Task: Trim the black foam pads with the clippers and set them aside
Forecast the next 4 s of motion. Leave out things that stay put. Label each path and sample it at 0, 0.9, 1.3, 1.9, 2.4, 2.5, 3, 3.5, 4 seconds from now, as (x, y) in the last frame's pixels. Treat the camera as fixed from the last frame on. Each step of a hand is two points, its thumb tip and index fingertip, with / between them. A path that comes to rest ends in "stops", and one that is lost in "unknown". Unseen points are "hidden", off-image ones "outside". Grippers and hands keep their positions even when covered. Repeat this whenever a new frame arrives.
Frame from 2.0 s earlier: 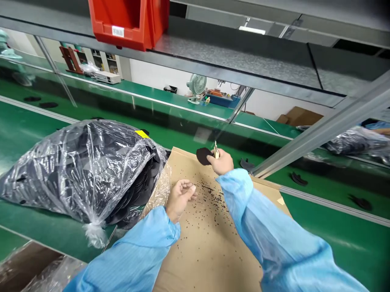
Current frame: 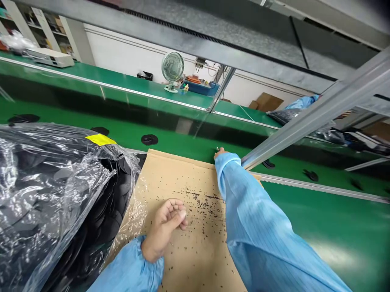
metal clippers with cream handles: (218, 149) (203, 156) (212, 151) (180, 229) (199, 216) (200, 217) (200, 218) (189, 210) (187, 212)
black foam pad: (221, 157) (196, 157) (205, 152) (173, 209) (173, 207) (172, 206) (179, 208) (168, 207) (169, 207)
left hand: (184, 210)/(183, 205) (185, 216)/(182, 207) (182, 210)/(181, 205) (175, 207)/(174, 195) (181, 211)/(172, 193) (181, 212)/(174, 196) (176, 206)/(177, 198) (173, 202)/(169, 195) (174, 203)/(169, 195)
right hand: (215, 153)/(217, 150) (200, 162)/(202, 156) (206, 154)/(206, 151) (178, 231)/(171, 222) (193, 215)/(191, 208) (192, 214)/(190, 208) (192, 214)/(190, 211) (185, 210)/(183, 201) (184, 211)/(182, 204)

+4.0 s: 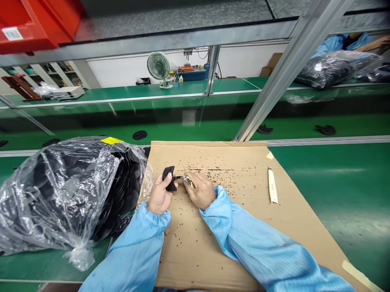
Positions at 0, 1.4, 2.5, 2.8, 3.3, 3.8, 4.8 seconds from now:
metal clippers with cream handles: (189, 182) (185, 184) (180, 188) stops
black foam pad: (169, 178) (171, 182) stops
right hand: (186, 181)/(184, 176) (184, 186)/(179, 179) (182, 190)/(176, 183) (182, 192)/(175, 186) (185, 195)/(178, 191) (182, 193)/(176, 188) (181, 192)/(175, 185)

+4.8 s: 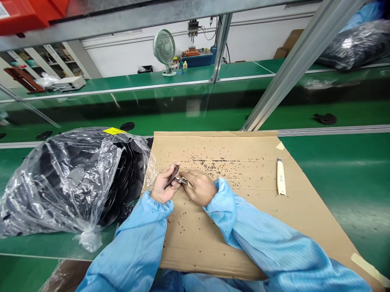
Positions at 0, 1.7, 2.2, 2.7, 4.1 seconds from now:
metal clippers with cream handles: (183, 181) (142, 154) (144, 166) (204, 156) (202, 169)
black foam pad: (172, 175) hidden hidden (166, 166) (183, 174)
flat black oval foam piece: hidden hidden (135, 170) (186, 150) (182, 170)
right hand: (185, 183)/(178, 175) (135, 163)/(136, 160) (130, 165)/(135, 160) (185, 156)/(191, 150) (187, 175)/(192, 170)

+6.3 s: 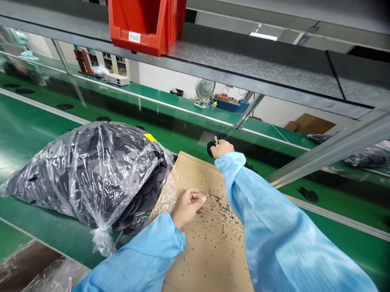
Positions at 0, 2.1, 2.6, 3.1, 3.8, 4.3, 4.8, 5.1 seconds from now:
metal clippers with cream handles: (216, 143) hidden hidden (225, 205) (209, 202) (207, 200) (216, 201) (210, 203)
black foam pad: (211, 148) (182, 148) stops
black foam pad: (250, 168) hidden (198, 193) (192, 191) (197, 194) (196, 193) (201, 188) (198, 195)
left hand: (206, 196)/(199, 192) (199, 189)/(200, 185) (196, 185)/(197, 185) (196, 186)/(191, 184) (197, 192)/(193, 188) (198, 192)/(193, 187) (199, 191)/(190, 182) (194, 186)/(191, 183)

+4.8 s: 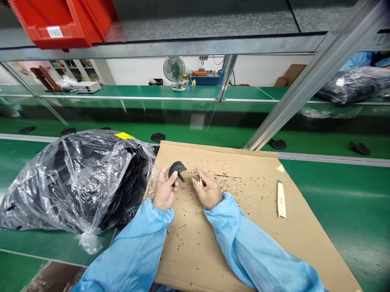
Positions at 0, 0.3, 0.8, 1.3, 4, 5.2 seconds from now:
metal clippers with cream handles: (198, 177) (193, 180) (186, 187) (184, 190) hidden (203, 181)
black foam pad: (177, 170) (175, 177) (175, 183) (175, 186) (182, 177) (184, 181)
left hand: (178, 173)/(171, 167) (173, 169)/(172, 168) (177, 171)/(178, 171) (178, 172)/(178, 172) (188, 181)/(187, 171) (189, 183)/(188, 176)
right hand: (194, 179)/(193, 171) (190, 183)/(188, 174) (184, 191)/(180, 180) (188, 193)/(180, 185) unknown

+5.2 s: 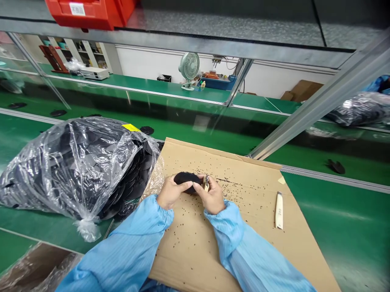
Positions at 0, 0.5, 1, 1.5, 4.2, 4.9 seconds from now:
metal clippers with cream handles: (207, 183) (205, 188) (203, 190) (206, 192) hidden (216, 182)
black foam pad: (188, 180) (186, 180) (189, 182) (189, 184) (186, 138) (186, 138)
black foam pad: (252, 150) (252, 150) (252, 150) (252, 150) hidden (179, 172)
left hand: (193, 183)/(191, 176) (188, 176)/(187, 173) (190, 178)/(191, 181) (191, 179)/(191, 179) (192, 177)/(189, 178) (180, 169)/(180, 169)

